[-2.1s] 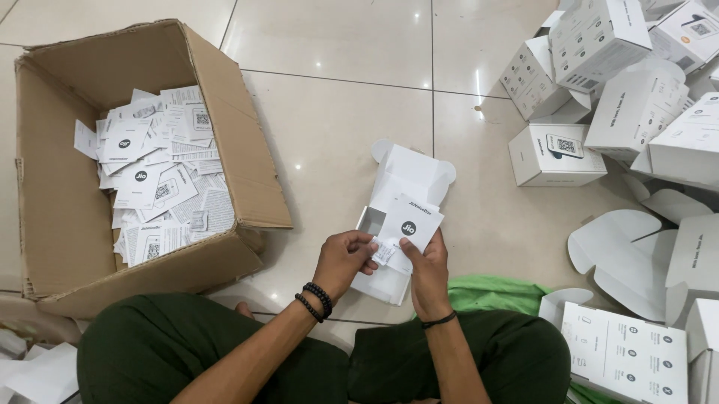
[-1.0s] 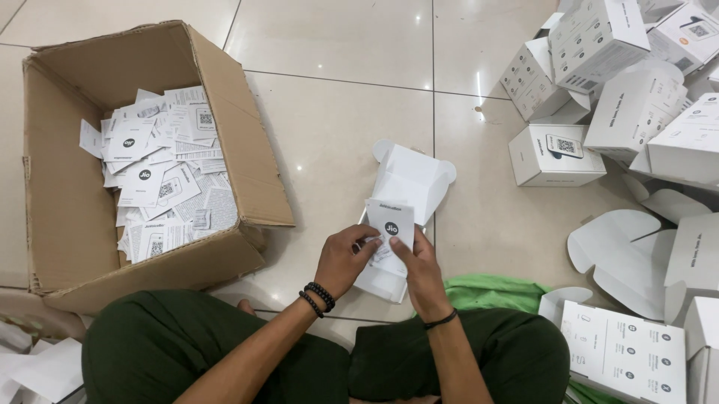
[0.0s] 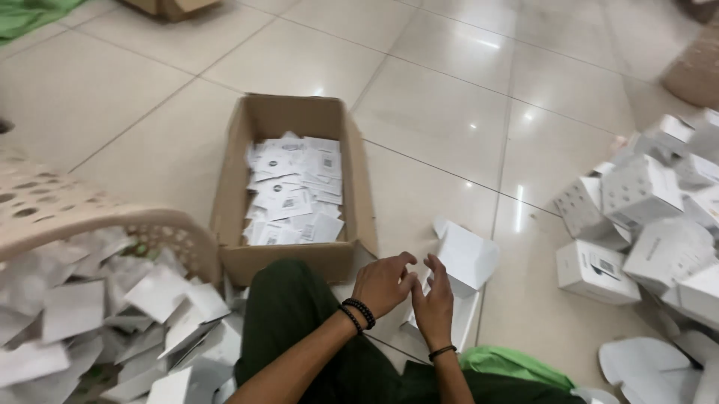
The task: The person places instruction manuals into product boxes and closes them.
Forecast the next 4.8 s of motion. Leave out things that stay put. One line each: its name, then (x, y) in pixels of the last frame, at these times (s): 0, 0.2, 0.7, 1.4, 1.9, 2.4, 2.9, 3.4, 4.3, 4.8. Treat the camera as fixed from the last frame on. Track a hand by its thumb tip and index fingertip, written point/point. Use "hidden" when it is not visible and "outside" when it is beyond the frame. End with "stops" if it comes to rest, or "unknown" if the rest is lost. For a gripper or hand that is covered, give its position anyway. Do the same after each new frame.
white notched cardboard insert: hidden hidden hidden (430, 261) (512, 327) (548, 326) stops
white folded cardboard divider: hidden hidden hidden hidden hidden hidden outside outside (496, 311) (495, 310)
left hand: (414, 275)/(413, 263) (338, 263)/(336, 245) (161, 323)/(143, 275) (418, 260)/(402, 214) (505, 314)/(489, 285) outside outside outside/(711, 401) (466, 293)/(479, 294) (450, 284)/(462, 282)
right hand: (414, 277)/(431, 255) (343, 255)/(346, 230) (197, 324)/(191, 302) (432, 292)/(479, 248) (545, 349)/(575, 328) outside outside outside (453, 352)/(459, 343) (504, 343)/(506, 335)

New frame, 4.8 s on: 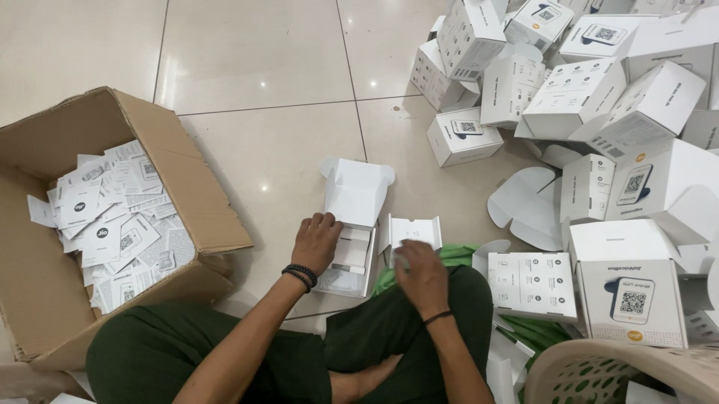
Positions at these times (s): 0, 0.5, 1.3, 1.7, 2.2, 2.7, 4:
white Jio product box: (349, 233) (349, 233) (349, 233) (349, 233) (341, 242) (338, 221) (340, 228)
white notched cardboard insert: (415, 235) (419, 231) (352, 242) (350, 252) (347, 250) (345, 248) hidden
white folded cardboard divider: (349, 256) (329, 285) (329, 285) (329, 285) (329, 285) (329, 285) hidden
left hand: (328, 237)/(337, 229) (339, 227)/(337, 211) (335, 266)/(334, 212) (331, 274)/(338, 229) (333, 263)/(315, 213) (303, 175)/(312, 183) (314, 219)/(316, 218)
right hand: (397, 262)/(397, 253) (434, 256)/(432, 217) (367, 270)/(364, 226) (363, 281)/(360, 238) (368, 276)/(371, 233) (394, 167)/(373, 176) (384, 228)/(386, 211)

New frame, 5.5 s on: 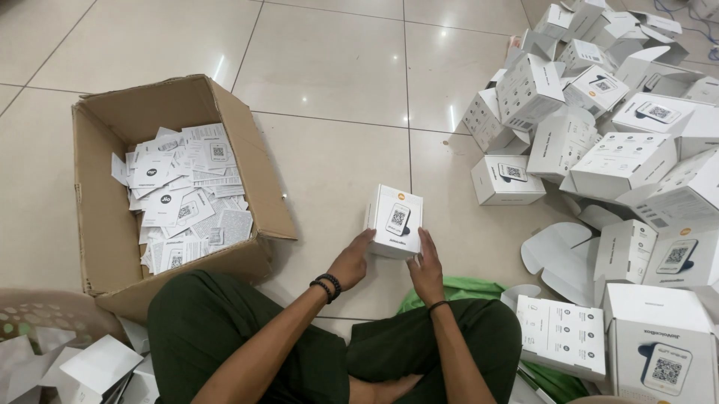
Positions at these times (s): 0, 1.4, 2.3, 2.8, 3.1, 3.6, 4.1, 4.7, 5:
white Jio product box: (395, 222) outside outside outside outside outside outside outside hidden
white Jio product box: (507, 180) (507, 180) (507, 180) (523, 163) (495, 176) (396, 230) (386, 224) (381, 229) (388, 235)
left hand: (358, 259)/(369, 228) (354, 287)/(355, 237) (477, 251)/(475, 235) (494, 203)/(502, 171) (460, 212)/(464, 189) (357, 233)/(350, 217) (369, 234)/(354, 222) (353, 221)/(355, 230) (372, 243)/(359, 233)
right hand: (405, 261)/(417, 229) (365, 235)/(364, 219) (531, 252)/(529, 247) (525, 242)/(527, 239) (523, 238)/(525, 236) (418, 253)/(432, 231) (405, 248)/(408, 235) (390, 268)/(388, 235) (387, 273)/(389, 254)

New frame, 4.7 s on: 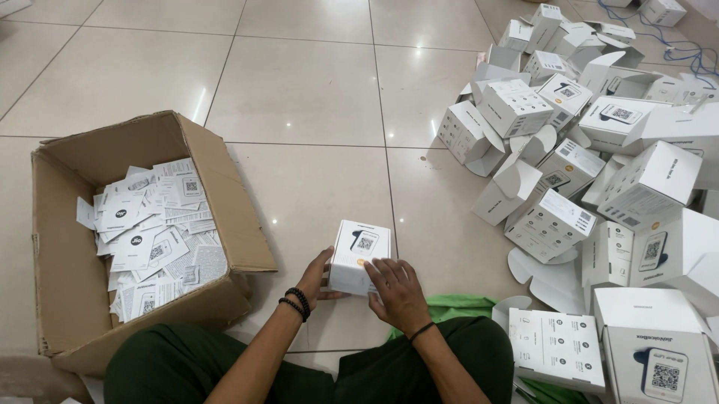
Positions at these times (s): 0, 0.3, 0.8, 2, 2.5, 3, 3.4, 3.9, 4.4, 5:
white Jio product box: (359, 257) (368, 263) (367, 277) (382, 258) (384, 261) (376, 259) (351, 265) (371, 280) (378, 264) (333, 271)
left hand: (332, 249)/(337, 257) (354, 270)/(341, 260) (343, 284)/(355, 244) (371, 290)/(375, 248) (378, 278)/(366, 246) (357, 241)/(345, 269) (306, 202)/(313, 222) (406, 322)/(380, 328) (396, 330)/(393, 305) (336, 278)/(336, 244)
right hand: (374, 294)/(368, 262) (372, 300)/(372, 280) (373, 303)/(386, 253) (393, 285)/(391, 296) (395, 277)/(414, 266) (387, 288)/(399, 265) (378, 296)/(382, 277) (403, 298)/(390, 296) (402, 292)/(392, 292) (356, 315)/(371, 286)

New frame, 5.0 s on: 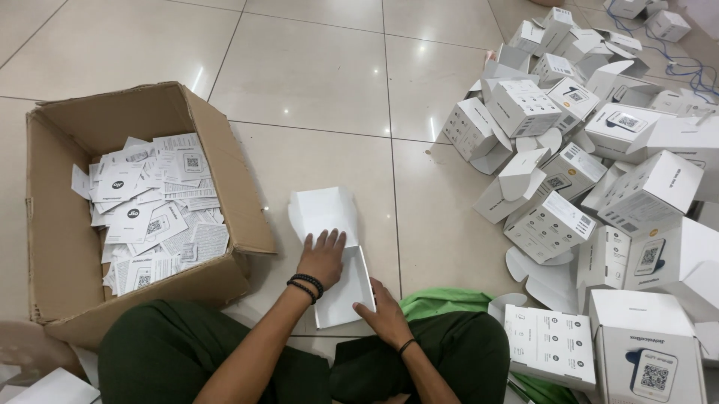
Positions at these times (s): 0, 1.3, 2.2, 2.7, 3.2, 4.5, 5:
set of Jio instruction leaflets: (130, 221) (137, 212) (125, 188) (152, 208) (171, 206) (211, 205) (292, 224)
left hand: (337, 267)/(339, 233) (141, 232)/(107, 224) (128, 216)/(133, 206) (118, 212)/(134, 210) (150, 208)/(173, 205) (191, 257)/(192, 242) (282, 216)/(283, 206)
right hand: (355, 305)/(371, 278) (171, 239)/(177, 232) (175, 200)/(179, 195) (179, 207)/(173, 200) (180, 218)/(195, 194) (226, 190)/(222, 183) (306, 209)/(305, 201)

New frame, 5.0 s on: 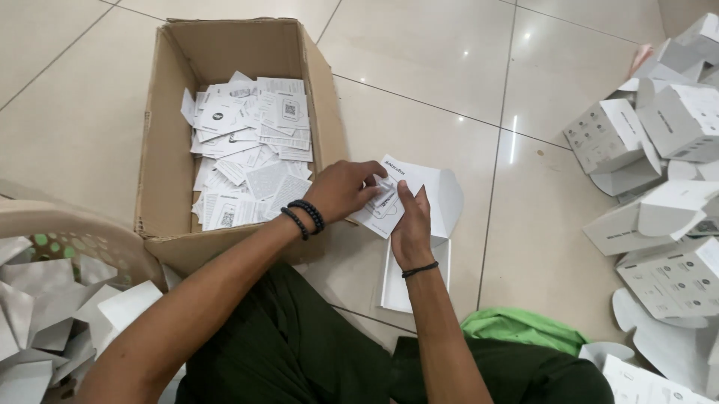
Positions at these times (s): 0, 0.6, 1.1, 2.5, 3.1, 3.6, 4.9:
set of Jio instruction leaflets: (388, 196) (408, 259) (403, 253) stops
white notched cardboard insert: hidden hidden hidden (295, 265) (542, 241) (617, 291) hidden
white folded cardboard divider: hidden hidden hidden hidden hidden outside (557, 284)
left hand: (378, 186)/(378, 175) (395, 204)/(394, 186) (222, 240)/(220, 220) (266, 258)/(253, 250) (511, 275)/(518, 273) outside (533, 267)/(542, 234)
right hand: (405, 183)/(401, 174) (411, 257)/(439, 228) (300, 219)/(310, 190) (373, 238)/(370, 207) (634, 376)/(652, 366) outside (523, 312)/(533, 297)

